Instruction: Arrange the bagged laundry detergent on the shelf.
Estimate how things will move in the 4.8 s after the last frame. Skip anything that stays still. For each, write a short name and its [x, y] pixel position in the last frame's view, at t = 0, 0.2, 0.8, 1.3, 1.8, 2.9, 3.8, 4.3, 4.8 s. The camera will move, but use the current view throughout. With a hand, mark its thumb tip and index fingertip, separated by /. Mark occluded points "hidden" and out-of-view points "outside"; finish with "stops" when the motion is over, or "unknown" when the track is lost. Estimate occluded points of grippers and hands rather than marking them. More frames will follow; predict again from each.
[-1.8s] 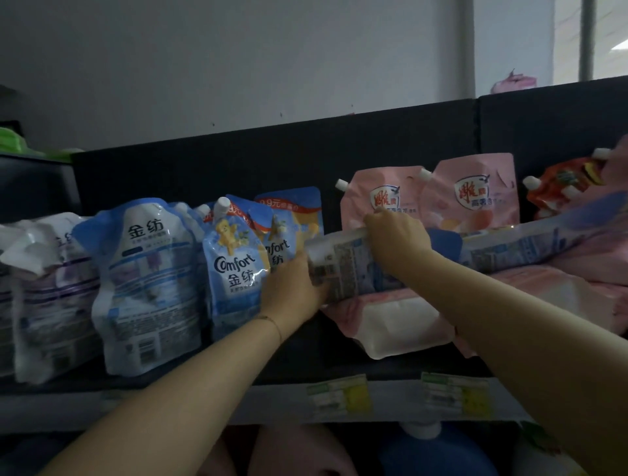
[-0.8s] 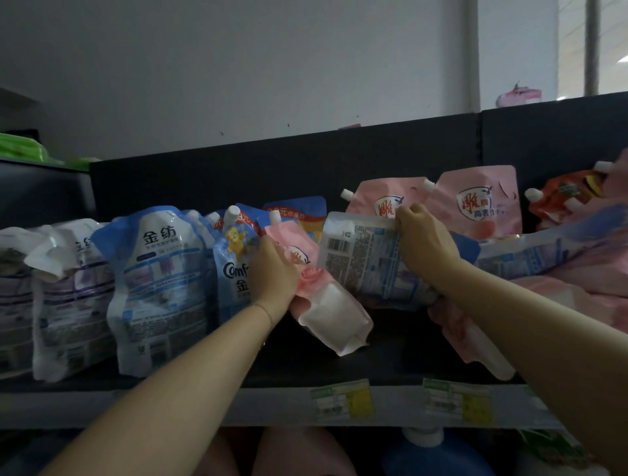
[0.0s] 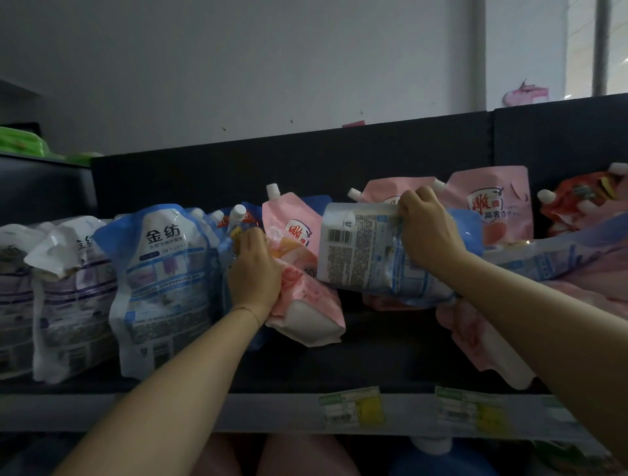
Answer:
blue fabric softener pouch: [392, 252] [389, 253] [379, 269] [380, 277] [360, 260] [338, 269] [351, 274] stops
pink detergent pouch: [299, 270] [298, 269] [294, 286] [280, 258] [289, 262] [284, 275] stops
blue fabric softener pouch: [554, 255] [554, 255] [554, 255] [554, 255] [554, 255] [554, 255] [574, 259] [545, 246] [527, 242]
left hand: [263, 240]/[266, 245] [260, 241]/[262, 244] [311, 255]/[285, 258] [262, 245]/[266, 238] [298, 269]/[267, 239] [354, 303]/[338, 293] [464, 277]/[460, 274] [461, 270]/[454, 260] [469, 273]/[456, 281]
right hand: [409, 219]/[404, 214] [404, 218]/[398, 217] [369, 280]/[382, 248] [376, 317]/[355, 257] [391, 292]/[340, 261] [383, 290]/[389, 287] [469, 260]/[466, 245] [474, 244]/[490, 264] [490, 249]/[489, 265]

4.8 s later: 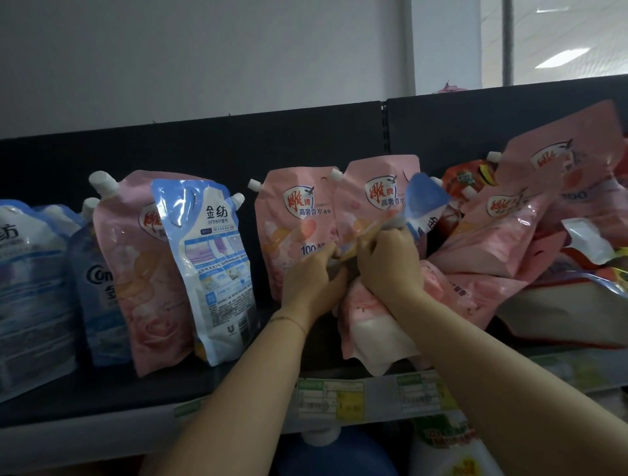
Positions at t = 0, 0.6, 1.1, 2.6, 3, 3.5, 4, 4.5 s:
blue fabric softener pouch: [397, 226] [300, 233] [300, 243] [419, 252] stops
pink detergent pouch: [388, 324] [388, 324] [386, 312] [358, 251] [332, 227] [281, 256] stops
left hand: [352, 259]/[341, 268] [318, 256]/[307, 223] [318, 273]/[291, 245] [331, 243]/[359, 259] [292, 239]/[288, 245] [262, 267]/[220, 255] [285, 310]/[270, 290] [319, 358]/[315, 333]
right hand: [371, 235]/[373, 251] [323, 262]/[334, 269] [337, 259]/[341, 264] [354, 192]/[361, 203] [368, 204]/[383, 219] [329, 244]/[342, 252] [320, 282]/[331, 299] [331, 322]/[340, 322]

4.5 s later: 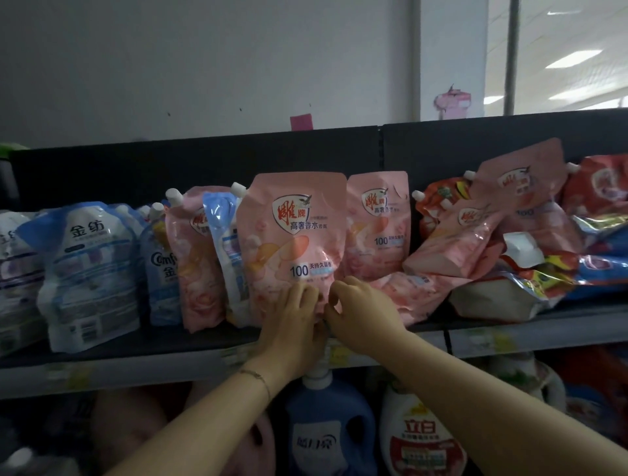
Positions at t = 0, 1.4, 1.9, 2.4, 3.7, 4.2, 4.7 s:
pink detergent pouch: [456, 238] [461, 241] [458, 217] [403, 213] [359, 227] [359, 232] [371, 235]
pink detergent pouch: [417, 292] [417, 292] [417, 292] [417, 292] [418, 284] [421, 259] [426, 265]
left hand: [319, 322]/[316, 307] [459, 262]/[442, 252] [460, 254]/[429, 232] [405, 242]/[395, 238] [362, 256]/[353, 250] [379, 256]/[363, 253] [385, 261]/[375, 260]
right hand: [327, 298]/[334, 299] [481, 223]/[484, 225] [453, 219]/[453, 225] [423, 229]/[429, 236] [430, 226]/[434, 225] [409, 177]/[405, 174] [387, 191]/[382, 174]

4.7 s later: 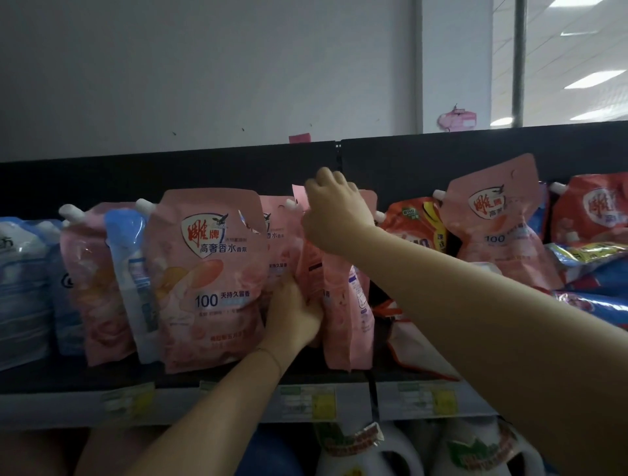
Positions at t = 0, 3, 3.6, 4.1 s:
pink detergent pouch: [309, 260] [324, 252] stops
pink detergent pouch: [346, 299] [363, 264] stops
red OMO detergent pouch: hidden [449, 285] [416, 254] [392, 251]
left hand: [318, 290]/[312, 289] [387, 280]/[423, 291] [376, 221]/[387, 238] [377, 229]/[373, 239]
right hand: [312, 210]/[309, 191] [469, 262]/[461, 245] [449, 270]/[436, 257] [399, 290]/[393, 283]

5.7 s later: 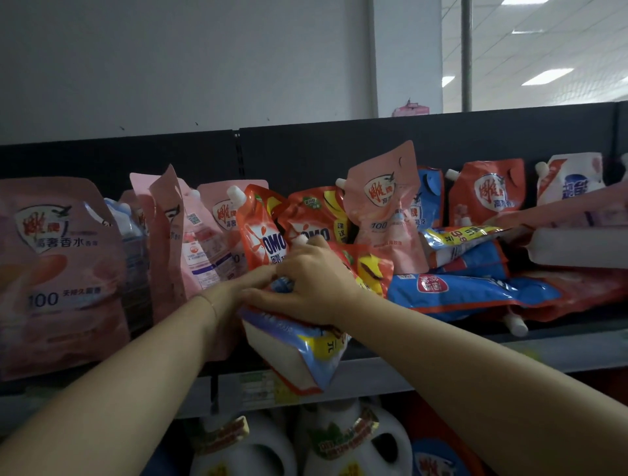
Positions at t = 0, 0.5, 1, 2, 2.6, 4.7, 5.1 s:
red OMO detergent pouch: [309, 319] [305, 279] [304, 254] [297, 250] [306, 250] stops
pink detergent pouch: [387, 211] [387, 211] [387, 211] [387, 211] [403, 205] [360, 211] [352, 217]
right hand: [244, 289]/[284, 292] [239, 304]/[266, 280] [289, 313]/[280, 284] [285, 290]/[284, 288] [415, 236]/[423, 236] [367, 256]/[365, 254] [362, 263]/[362, 255]

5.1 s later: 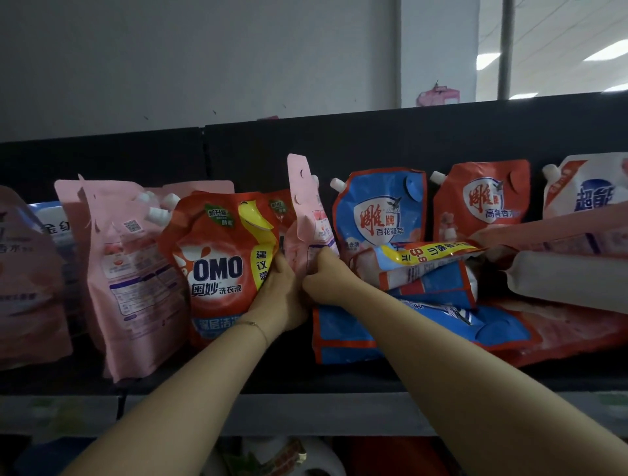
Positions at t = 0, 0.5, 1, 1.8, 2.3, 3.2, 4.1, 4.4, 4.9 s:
pink detergent pouch: [309, 226] [303, 237] [300, 239] [288, 243] [287, 244] [279, 248] stops
red OMO detergent pouch: [420, 261] [420, 261] [420, 261] [420, 261] [420, 261] [404, 255] [447, 247] [412, 239] [365, 223]
left hand: [308, 289]/[279, 250] [323, 301]/[276, 259] [321, 299]/[280, 258] [284, 272]/[274, 271] [289, 287]/[269, 270] [413, 271]/[392, 242] [439, 231]/[430, 244] [388, 215]/[388, 239] [359, 227]/[349, 216]
right hand: [310, 280]/[314, 269] [327, 276]/[333, 273] [302, 299]/[318, 265] [294, 304]/[289, 286] [299, 289]/[308, 276] [411, 259]/[400, 251] [489, 250]/[488, 258] [460, 259]/[458, 264] [371, 268]/[362, 243]

